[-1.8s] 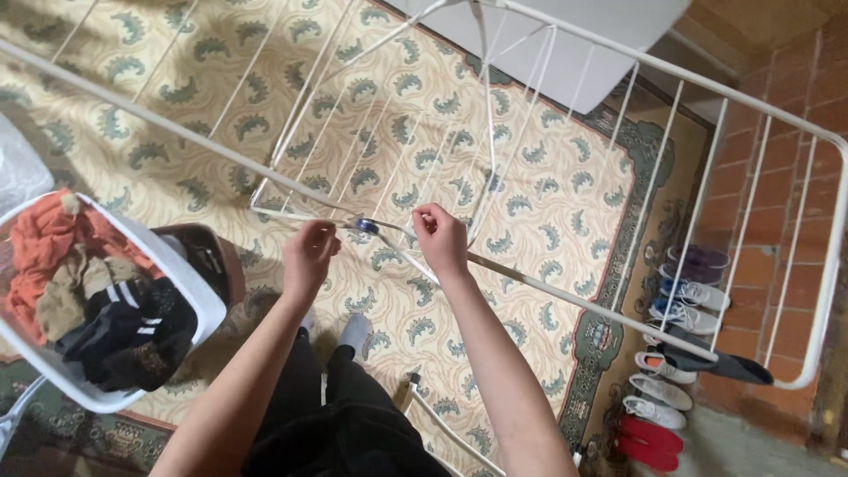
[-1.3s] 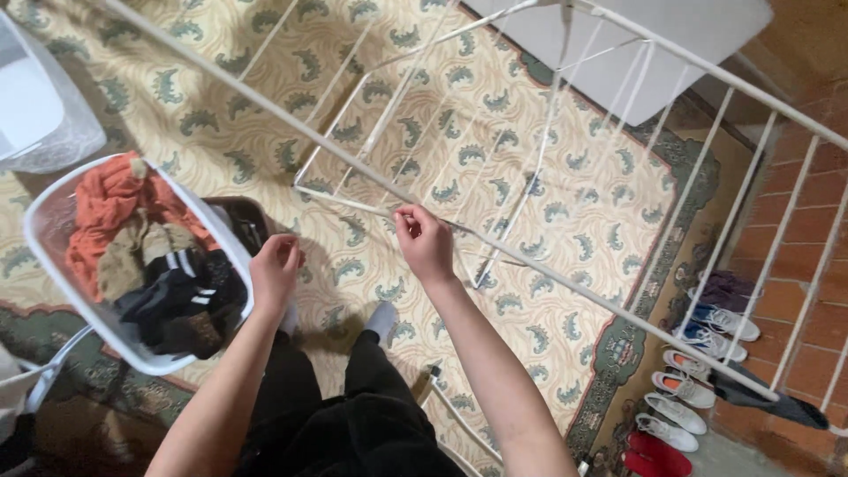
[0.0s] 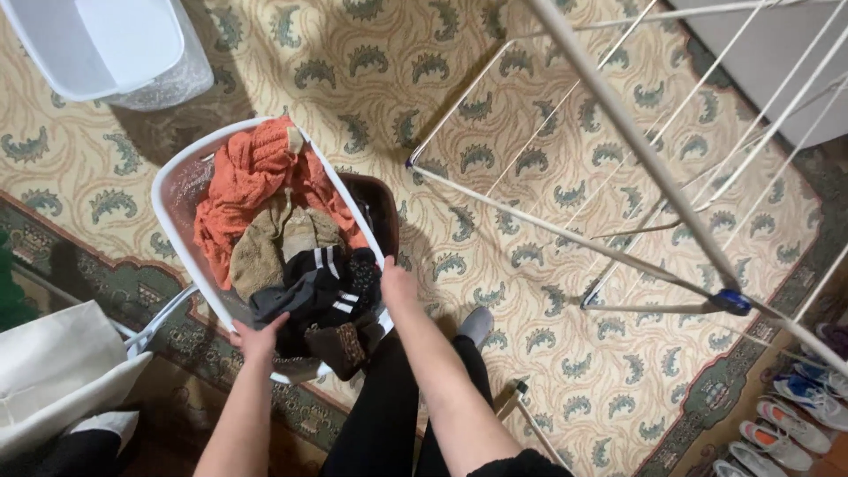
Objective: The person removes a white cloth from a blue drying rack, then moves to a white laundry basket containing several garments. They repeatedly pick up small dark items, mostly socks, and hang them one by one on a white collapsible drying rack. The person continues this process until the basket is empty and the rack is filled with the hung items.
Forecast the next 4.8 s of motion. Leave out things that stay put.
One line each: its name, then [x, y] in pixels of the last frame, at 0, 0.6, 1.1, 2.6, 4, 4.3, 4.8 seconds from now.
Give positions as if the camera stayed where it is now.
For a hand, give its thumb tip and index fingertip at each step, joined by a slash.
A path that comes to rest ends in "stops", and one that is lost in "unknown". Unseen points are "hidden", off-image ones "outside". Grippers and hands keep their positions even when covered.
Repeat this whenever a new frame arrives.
white laundry basket with clothes: [272, 245] [288, 239] [300, 241] outside stops
black sock with white stripes: [326, 269] [326, 269] [326, 269] [343, 246] [566, 351] [707, 413] outside
black sock with white stripes: [347, 301] [347, 301] [347, 301] [376, 273] [667, 414] outside outside
left hand: [292, 315]/[235, 322] [319, 317]/[274, 328] [309, 320]/[267, 311] [335, 245]/[330, 238] [561, 357]/[561, 342] [705, 419]/[704, 403] outside
right hand: [382, 278]/[391, 261] [413, 243]/[408, 234] [405, 260]/[414, 251] [373, 276]/[386, 258] [659, 384]/[664, 376] [823, 472]/[818, 461] outside

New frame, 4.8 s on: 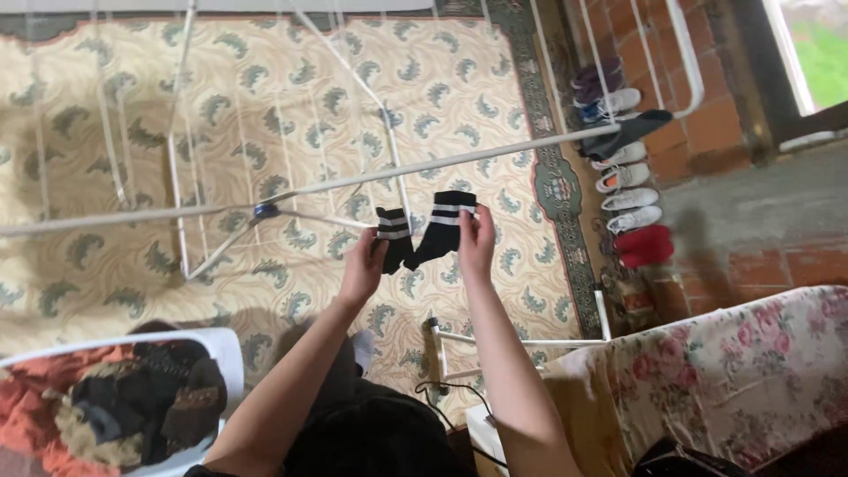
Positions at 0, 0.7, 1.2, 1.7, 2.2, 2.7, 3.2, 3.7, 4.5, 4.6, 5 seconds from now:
black sock with white stripes: [394, 237] [521, 172] [544, 126] [549, 139] [537, 154] [544, 154] [543, 151] stops
black sock with white stripes: [444, 225] [573, 179] [592, 123] [571, 140] [584, 142] [577, 148] [578, 142] [592, 129] [590, 140] stops
left hand: [385, 242]/[384, 234] [516, 165]/[518, 154] [543, 122]/[543, 116] [545, 118]/[550, 85] [543, 155]/[544, 146] [552, 150]/[549, 143] [551, 142]/[546, 130] [542, 150]/[542, 135] [500, 166]/[504, 138] [498, 169]/[501, 142] [463, 201]/[461, 173]
right hand: [465, 213]/[465, 211] [608, 158]/[606, 155] [629, 87]/[632, 88] [587, 95]/[596, 92] [619, 121]/[607, 114] [610, 130]/[603, 118] [620, 113]/[609, 103] [595, 130]/[587, 122] [536, 160]/[531, 148] [532, 162]/[526, 151] [504, 192]/[495, 184]

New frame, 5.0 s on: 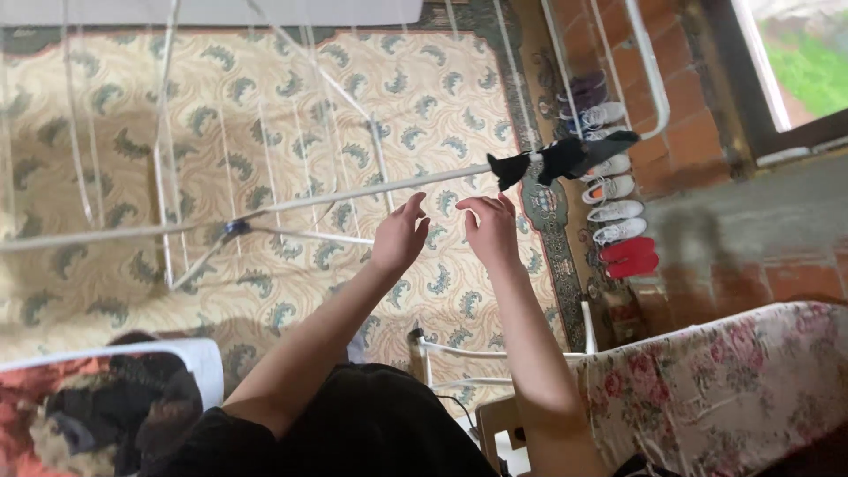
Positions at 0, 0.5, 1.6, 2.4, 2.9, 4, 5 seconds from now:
black patterned sock: hidden [157, 363] [157, 363] [157, 363] [157, 363] [114, 397] [170, 316]
black and grey sock: [93, 408] [93, 408] [93, 408] [93, 408] [76, 406] outside [102, 344]
left hand: [426, 223]/[423, 196] [334, 256]/[328, 242] [106, 408]/[92, 398] [49, 461]/[49, 461] [62, 415]/[40, 417] outside [41, 383]/[43, 377]
right hand: [467, 214]/[457, 207] [391, 232]/[376, 232] [148, 365]/[130, 377] [87, 433]/[79, 434] [83, 411]/[77, 405] [59, 387]/[64, 372] [143, 319]/[151, 306]

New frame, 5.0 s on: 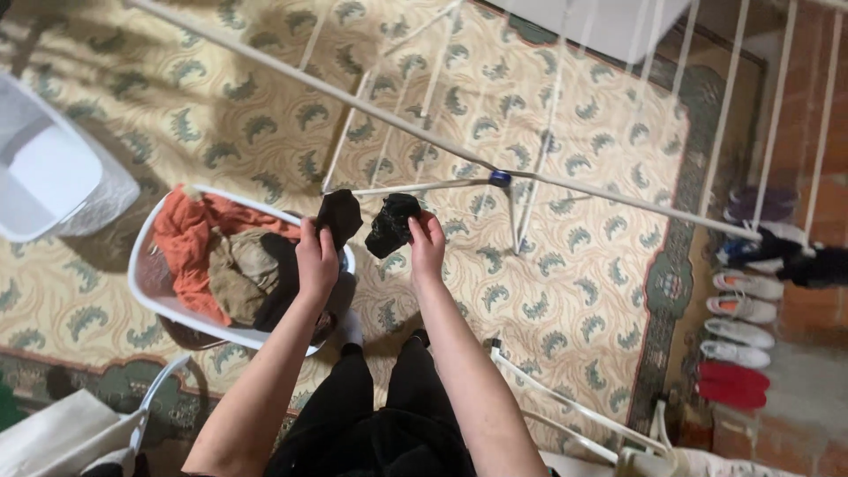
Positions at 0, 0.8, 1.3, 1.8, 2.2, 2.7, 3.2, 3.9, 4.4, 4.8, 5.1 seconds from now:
black patterned sock: [392, 223] [584, 261] [700, 268] [741, 239] [766, 224] [731, 231] [742, 237] [796, 234] stops
black and grey sock: [338, 219] [546, 237] [630, 249] [681, 247] [707, 278] [693, 274] [693, 278] [729, 236] [696, 207] [682, 235] [676, 231]
left hand: [322, 227]/[323, 224] [541, 242]/[539, 242] [631, 252]/[625, 250] [685, 251]/[681, 245] [741, 264]/[777, 242] [727, 263]/[746, 245] [707, 273]/[706, 267] [738, 220]/[748, 222] [714, 167]/[716, 161] [722, 196]/[740, 185] [688, 236]/[699, 219]
right hand: [408, 217]/[414, 210] [626, 264]/[628, 261] [749, 274]/[752, 272] [791, 230]/[798, 225] [818, 191]/[811, 189] [762, 205]/[749, 198] [771, 210]/[760, 206] [733, 261]/[758, 255] [711, 243]/[708, 249] [696, 239]/[690, 242] [697, 241]/[693, 245]

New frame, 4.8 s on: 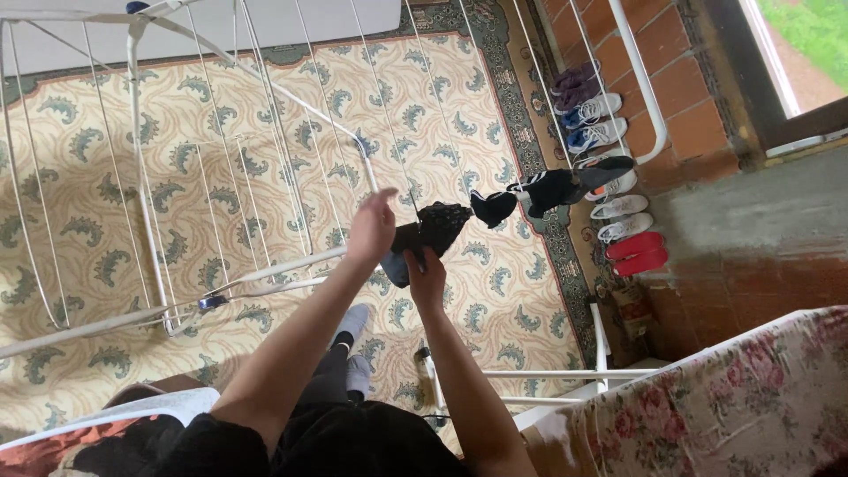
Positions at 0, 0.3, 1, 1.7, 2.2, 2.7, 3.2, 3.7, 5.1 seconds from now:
left hand: [389, 210]/[398, 191] [404, 248]/[408, 224] [402, 244]/[404, 218] [420, 249]/[433, 216] [411, 252]/[425, 226] [372, 287]/[382, 265] [298, 331]/[299, 325] [198, 400]/[197, 390] outside
right hand: [407, 251]/[413, 250] [410, 252]/[416, 251] [429, 289]/[436, 276] [459, 235]/[461, 225] [455, 254]/[462, 238] [418, 282]/[422, 268] [357, 296]/[351, 288] [262, 339]/[252, 335] outside

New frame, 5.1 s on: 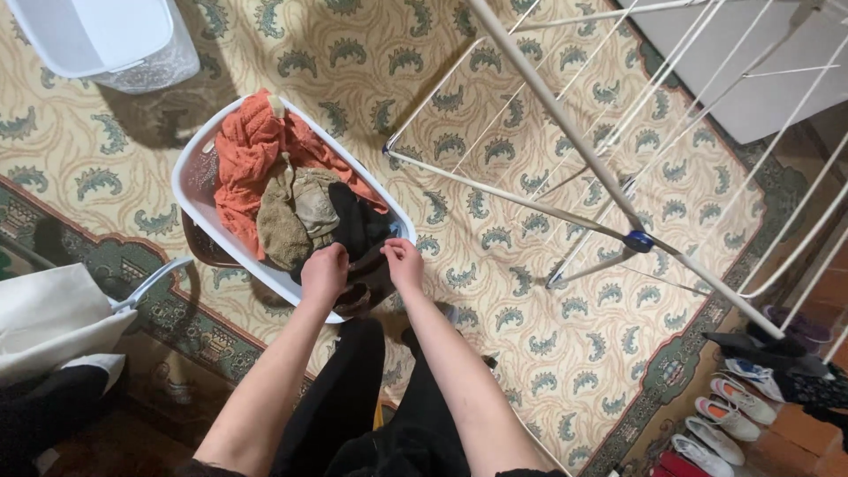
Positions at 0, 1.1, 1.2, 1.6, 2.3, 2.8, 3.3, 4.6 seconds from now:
plain black sock: [348, 215] [342, 197] [343, 199] [392, 223] [579, 286] [701, 304] [732, 302] [719, 272]
plain black sock: [375, 228] [379, 219] [388, 218] [458, 230] [668, 348] outside [831, 340] [825, 332]
left hand: [344, 257]/[344, 254] [341, 212]/[341, 199] [341, 215]/[341, 203] [386, 244]/[389, 225] [583, 312]/[597, 291] [702, 334]/[726, 323] [741, 334]/[770, 319] [728, 311]/[753, 281]
right hand: [384, 247]/[384, 242] [391, 219]/[388, 211] [405, 220]/[402, 208] [455, 254]/[462, 234] [665, 352]/[692, 337] outside outside [810, 347]/[846, 322]

